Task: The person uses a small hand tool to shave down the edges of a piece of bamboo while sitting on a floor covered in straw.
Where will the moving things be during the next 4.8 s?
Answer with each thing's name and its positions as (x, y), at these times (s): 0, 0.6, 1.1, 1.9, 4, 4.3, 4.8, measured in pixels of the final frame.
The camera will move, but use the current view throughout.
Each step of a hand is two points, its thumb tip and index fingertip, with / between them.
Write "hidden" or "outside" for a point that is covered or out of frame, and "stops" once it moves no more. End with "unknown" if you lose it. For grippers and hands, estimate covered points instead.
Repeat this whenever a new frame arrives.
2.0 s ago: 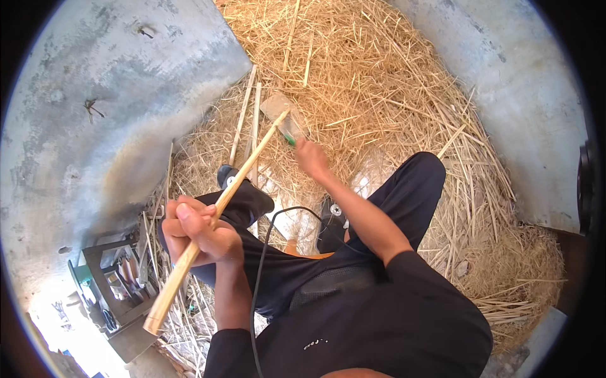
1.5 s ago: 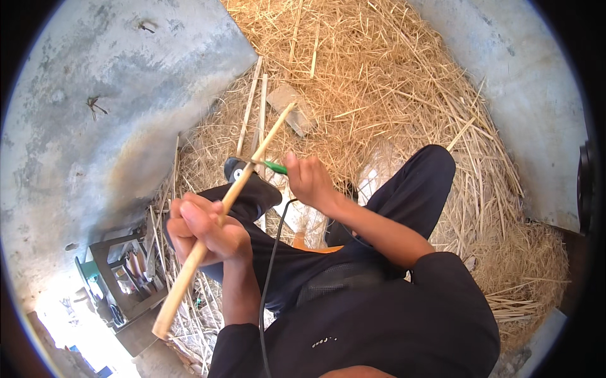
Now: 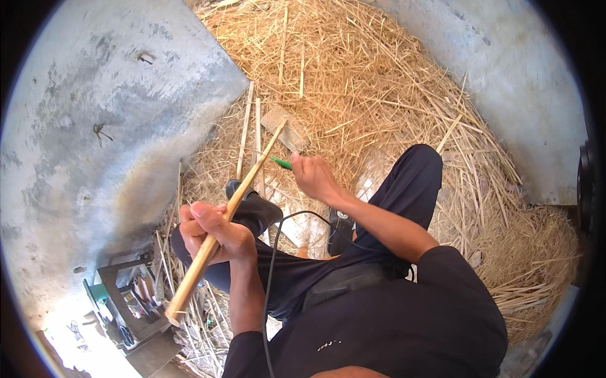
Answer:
long bamboo strip: (234, 203) (242, 197) (261, 193) (235, 203) stops
green-handled knife: (280, 163) (292, 146) (316, 141) (297, 142) (284, 156) (289, 158) (274, 173)
left hand: (195, 205)/(213, 219) (197, 206)/(216, 219) (233, 200)/(243, 215) (200, 206)/(216, 221) (209, 206)/(224, 223) (210, 205)/(224, 222) (204, 204)/(221, 221)
right hand: (293, 157)/(304, 180) (306, 140)/(311, 161) (326, 136)/(329, 152) (304, 143)/(309, 156) (291, 165)/(299, 179) (294, 164)/(304, 183) (286, 173)/(287, 178)

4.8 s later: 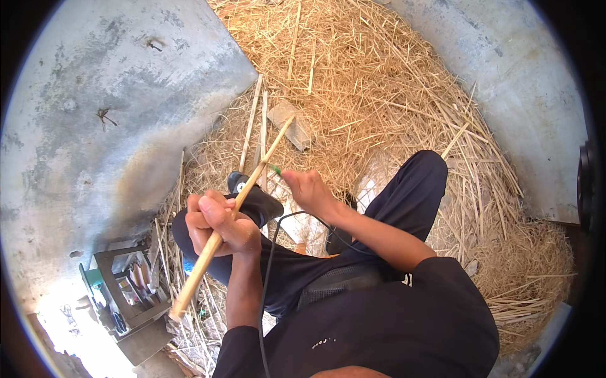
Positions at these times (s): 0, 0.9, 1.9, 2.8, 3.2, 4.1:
long bamboo strip: (241, 198) (249, 200) (226, 199) (240, 196) (232, 197) (250, 196)
green-handled knife: (276, 170) (283, 165) (299, 159) (284, 161) (271, 169) (293, 148)
left hand: (204, 199)/(220, 216) (213, 197)/(229, 214) (189, 201)/(206, 218) (204, 202)/(220, 216) (189, 196)/(207, 213) (212, 197)/(226, 211)
right hand: (287, 170)/(288, 176) (293, 168)/(299, 184) (303, 170)/(314, 188) (287, 174)/(295, 183) (280, 174)/(288, 188) (295, 154)/(300, 168)

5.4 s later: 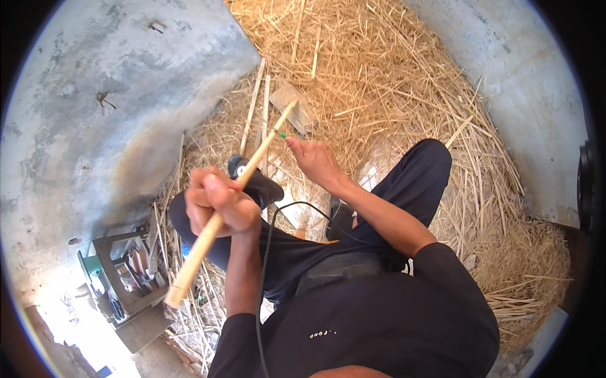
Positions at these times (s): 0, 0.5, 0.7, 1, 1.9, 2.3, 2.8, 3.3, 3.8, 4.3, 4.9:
long bamboo strip: (242, 180) (258, 182) (247, 182) (248, 177) (213, 183) (220, 190) (234, 192) (239, 195) (222, 188) (230, 193) (215, 186)
green-handled knife: (282, 135) (291, 141) (291, 144) (290, 141) (261, 152) (263, 167) (286, 155) (271, 170) (278, 140) (316, 138) (318, 122)
left hand: (210, 180)/(222, 197) (247, 184)/(247, 203) (238, 184)/(240, 201) (221, 179)/(230, 195) (180, 180)/(199, 190) (194, 205)/(214, 206) (222, 208)/(225, 220) (225, 205)/(230, 221) (196, 195)/(217, 204) (211, 189)/(226, 203) (197, 187)/(210, 200)
right hand: (289, 141)/(302, 157) (300, 144)/(308, 161) (297, 146)/(306, 163) (297, 148)/(308, 163) (274, 151)/(283, 167) (274, 165)/(282, 175) (287, 165)/(300, 176) (281, 164)/(292, 171) (285, 144)/(297, 157) (316, 132)/(325, 149) (317, 122)/(329, 139)

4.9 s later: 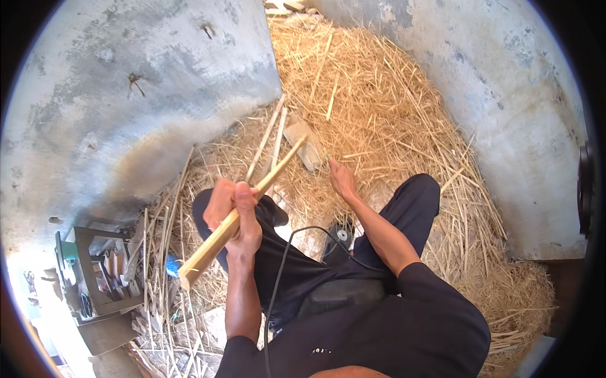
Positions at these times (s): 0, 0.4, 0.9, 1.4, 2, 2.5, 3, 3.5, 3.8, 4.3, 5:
long bamboo strip: (259, 188) (257, 198) (242, 204) (241, 205) (251, 200) (247, 206) (257, 205) (267, 206) stops
green-handled knife: (329, 160) (305, 169) (295, 180) (293, 161) (312, 161) (287, 179) (289, 192) (294, 184) (302, 178) (311, 185) (319, 183)
left hand: (243, 184)/(249, 202) (239, 200)/(249, 211) (205, 202)/(232, 215) (204, 203)/(230, 219) (214, 198)/(238, 214) (206, 202)/(233, 214) (221, 201)/(247, 213) (241, 206)/(256, 221) (236, 203)/(254, 218) (242, 203)/(258, 213) (241, 200)/(257, 211)
right hand: (329, 159)/(335, 177) (306, 175)/(314, 186) (300, 181)/(305, 185) (303, 164)/(308, 172) (314, 165)/(317, 173) (297, 183)/(300, 191) (297, 200)/(302, 199) (305, 192)/(309, 197) (310, 187)/(313, 192) (318, 192)/(321, 200) (329, 188)/(333, 201)

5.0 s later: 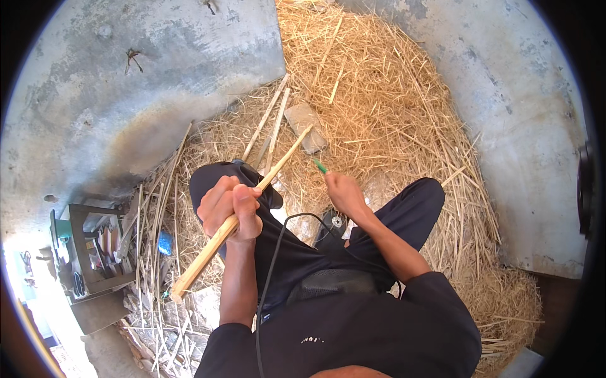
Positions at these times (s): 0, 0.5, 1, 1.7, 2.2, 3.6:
long bamboo strip: (259, 188) (255, 190) (267, 190) (264, 187) (261, 188) (279, 196)
green-handled knife: (321, 167) (291, 186) (305, 172) (297, 162) (299, 171) (300, 183)
left hand: (236, 181)/(252, 193) (224, 180)/(245, 193) (240, 186)/(254, 198) (224, 181)/(245, 194) (228, 178)/(247, 195) (285, 248)/(270, 206)
right hand: (330, 174)/(334, 188) (309, 197)/(313, 206) (315, 188)/(320, 197) (306, 177)/(310, 189) (309, 183)/(313, 190) (322, 191)/(327, 202)

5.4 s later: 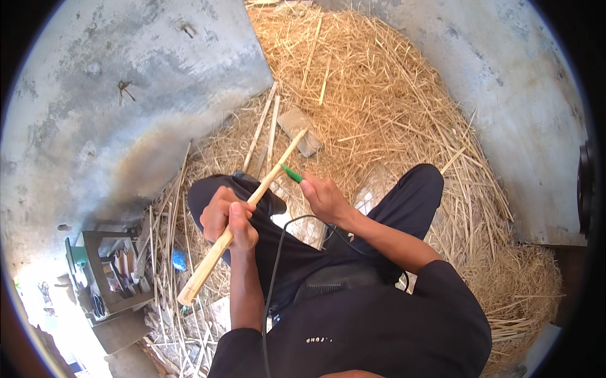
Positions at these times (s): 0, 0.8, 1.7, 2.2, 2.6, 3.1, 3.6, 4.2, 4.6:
green-handled knife: (291, 173) (302, 159) (314, 152) (318, 159) (317, 149) (327, 148) (295, 177) (306, 159) (314, 152)
left hand: (232, 201)/(240, 213) (231, 198)/(240, 212) (235, 196)/(243, 211) (212, 189)/(234, 200) (223, 191)/(239, 206) (247, 197)/(249, 207) (256, 206)/(252, 215) (249, 203)/(249, 213) (251, 200)/(250, 210)
right hand: (302, 178)/(306, 184) (307, 165)/(315, 178) (319, 156)/(324, 171) (318, 168)/(325, 173) (319, 150)/(321, 157) (331, 153)/(334, 161) (310, 179)/(316, 188) (315, 167)/(322, 178) (322, 161)/(326, 170)

